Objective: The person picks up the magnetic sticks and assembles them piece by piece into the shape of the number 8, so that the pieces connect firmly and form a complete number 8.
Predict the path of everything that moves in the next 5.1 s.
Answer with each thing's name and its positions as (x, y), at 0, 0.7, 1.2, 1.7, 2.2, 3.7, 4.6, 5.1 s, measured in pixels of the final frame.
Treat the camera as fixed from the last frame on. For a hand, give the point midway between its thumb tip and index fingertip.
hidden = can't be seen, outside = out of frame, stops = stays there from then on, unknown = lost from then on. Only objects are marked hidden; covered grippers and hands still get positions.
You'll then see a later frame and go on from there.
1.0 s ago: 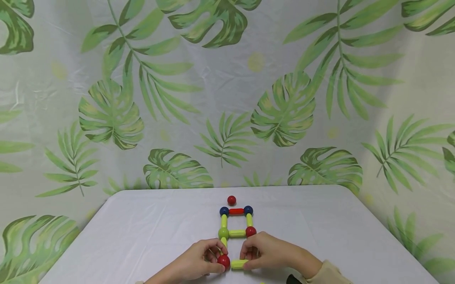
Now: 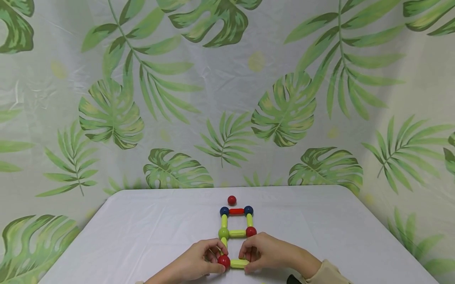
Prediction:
right hand: (245, 263) (245, 263) (245, 262) (245, 255) (241, 217) (232, 197) (233, 200) (239, 199)

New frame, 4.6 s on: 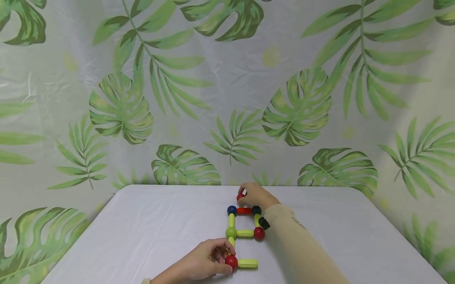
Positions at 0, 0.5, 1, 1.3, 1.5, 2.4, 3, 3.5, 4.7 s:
red magnetic ball: (241, 198) (246, 198) (250, 199) (254, 204) (256, 208) (267, 232) (269, 250) (267, 263) (265, 267)
right hand: (241, 199) (247, 199) (251, 200) (254, 205) (256, 208) (267, 232) (269, 251) (268, 262) (266, 265)

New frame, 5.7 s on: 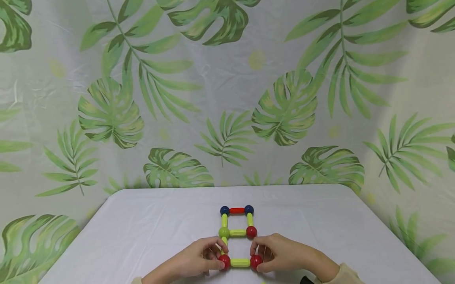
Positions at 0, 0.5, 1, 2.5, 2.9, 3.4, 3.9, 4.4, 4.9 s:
yellow-green magnetic stick: (263, 283) (263, 283) (263, 283) (263, 283) (265, 283) (268, 281) (270, 262) (266, 244) (261, 235)
left hand: (230, 256) (229, 243) (228, 236) stops
right hand: (257, 261) (259, 259) (267, 261) outside outside (269, 281) (269, 257) (265, 239) (261, 232)

